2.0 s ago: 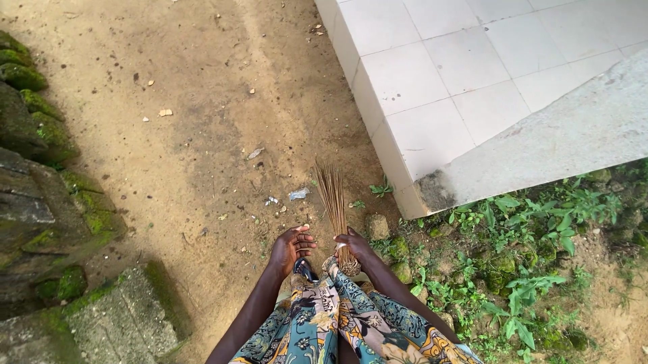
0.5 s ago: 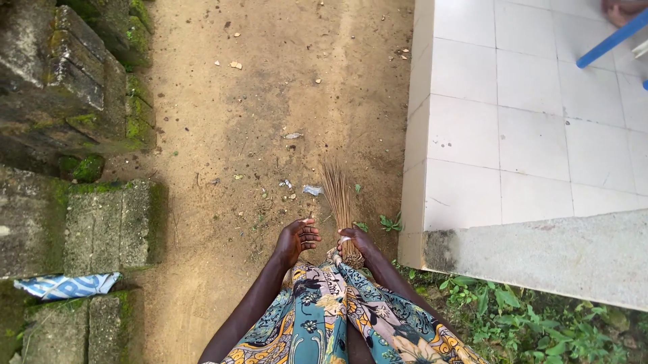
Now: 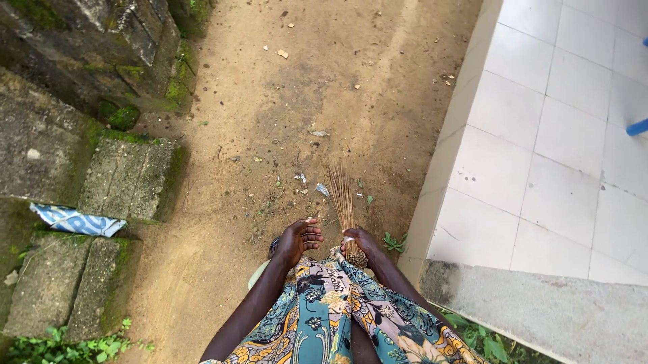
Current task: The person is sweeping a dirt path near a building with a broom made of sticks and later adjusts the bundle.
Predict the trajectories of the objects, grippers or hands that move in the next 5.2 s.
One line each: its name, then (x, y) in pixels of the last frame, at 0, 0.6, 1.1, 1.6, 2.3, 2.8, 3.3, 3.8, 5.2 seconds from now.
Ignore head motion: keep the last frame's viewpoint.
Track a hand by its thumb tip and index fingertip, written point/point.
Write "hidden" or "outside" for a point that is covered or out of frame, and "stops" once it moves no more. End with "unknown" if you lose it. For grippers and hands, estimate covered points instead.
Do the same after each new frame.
stick broom: (345, 212) (336, 211) (341, 212) (359, 228) (367, 232) (361, 225) (357, 223) (361, 228) (358, 230)
left hand: (306, 221)/(316, 221) (298, 219)/(307, 218) (302, 213)/(311, 214) (322, 213)/(328, 219) (333, 211)/(339, 217) (325, 211)/(331, 217) stops
right hand: (344, 230)/(345, 229) (336, 228)/(338, 227) (338, 228)/(340, 228) (349, 239)/(348, 242) (355, 244)/(352, 245) (351, 238)/(350, 239) (350, 235)/(348, 236) (352, 240)/(351, 241) (349, 241)/(347, 244)

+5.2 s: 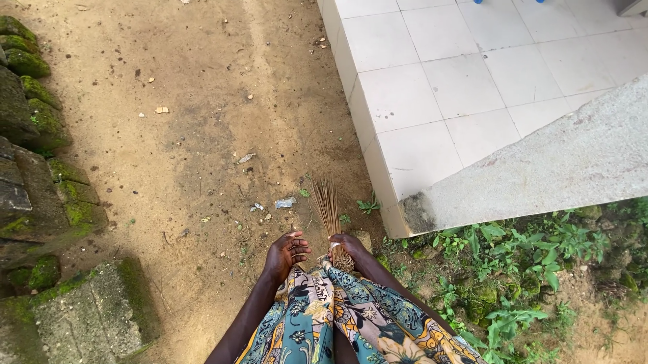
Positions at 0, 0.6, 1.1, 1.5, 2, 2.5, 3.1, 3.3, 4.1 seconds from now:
left hand: (291, 234)/(301, 232) (289, 233)/(299, 231) (294, 235)/(303, 234) (294, 238)/(301, 237) (291, 242)/(294, 242) (289, 240)/(293, 241) (284, 240)/(287, 243) (282, 241)/(285, 244) (290, 240)/(291, 240)

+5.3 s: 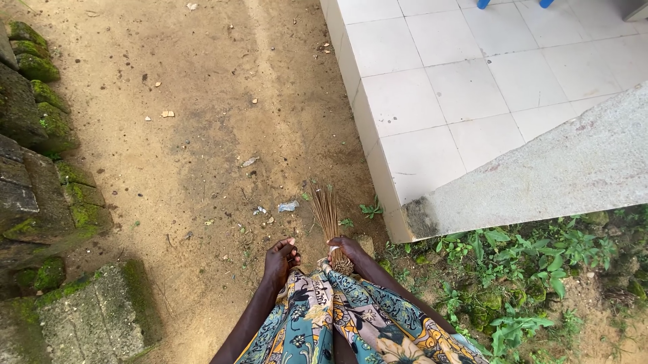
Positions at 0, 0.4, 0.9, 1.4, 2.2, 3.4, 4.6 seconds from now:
left hand: (293, 241)/(294, 241) (294, 241)/(295, 245) (290, 243)/(290, 249) (290, 238)/(287, 252) (280, 238)/(284, 253) (285, 240)/(284, 253) (284, 243)/(290, 248)

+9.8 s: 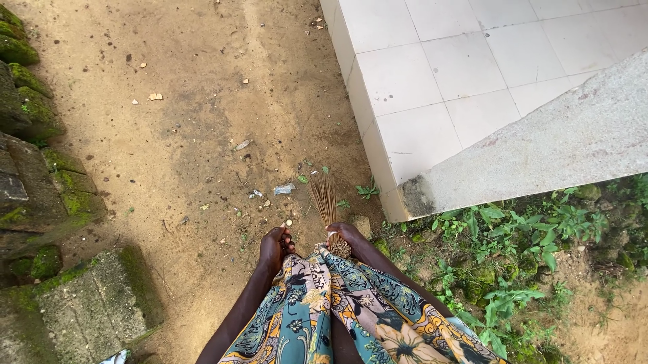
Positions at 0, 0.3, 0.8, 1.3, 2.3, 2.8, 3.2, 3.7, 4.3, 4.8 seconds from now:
stick broom: (328, 213) (328, 213) (328, 215) (327, 214) (320, 216) (319, 217) (324, 221) (335, 225) (323, 222) (306, 241)
left hand: (282, 228)/(288, 233) (282, 227)/(288, 233) (283, 229)/(288, 234) (282, 229)/(287, 234) (275, 237)/(282, 242) (275, 240)/(282, 245) (279, 239)/(285, 243) (295, 229)/(301, 234) (308, 229)/(313, 230) (285, 233)/(294, 234)
right hand: (327, 228)/(327, 230) (327, 229)/(327, 230) (327, 230)/(326, 231) (327, 230)/(327, 231) (323, 230)/(323, 231) (322, 231)/(322, 233) (324, 230)/(322, 233) (332, 233)/(337, 222) (321, 232)/(316, 227) (306, 233)/(299, 237)

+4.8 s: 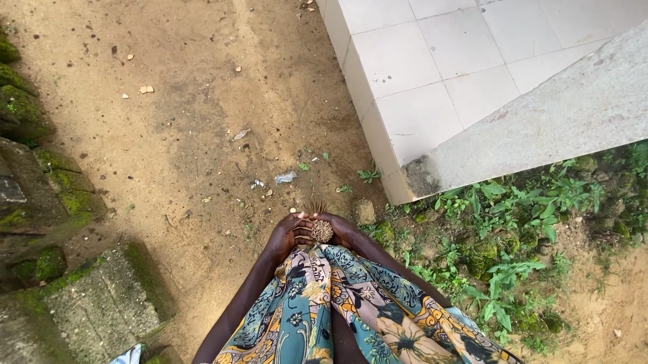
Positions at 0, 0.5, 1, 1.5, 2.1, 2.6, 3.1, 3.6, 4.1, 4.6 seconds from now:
stick broom: (319, 222) (303, 233) (291, 233) (292, 225) (285, 226) stops
left hand: (299, 215)/(307, 216) (282, 229)/(290, 229) (271, 236)/(280, 238) (272, 233)/(282, 236) (265, 231)/(275, 235) (262, 231)/(272, 233) stops
right hand: (317, 215)/(310, 219) (302, 228)/(297, 230) (292, 235)/(285, 234) (292, 232)/(285, 226) (287, 231)/(280, 227) (287, 230)/(280, 226) (283, 232)/(276, 228) (286, 229)/(278, 225) stops

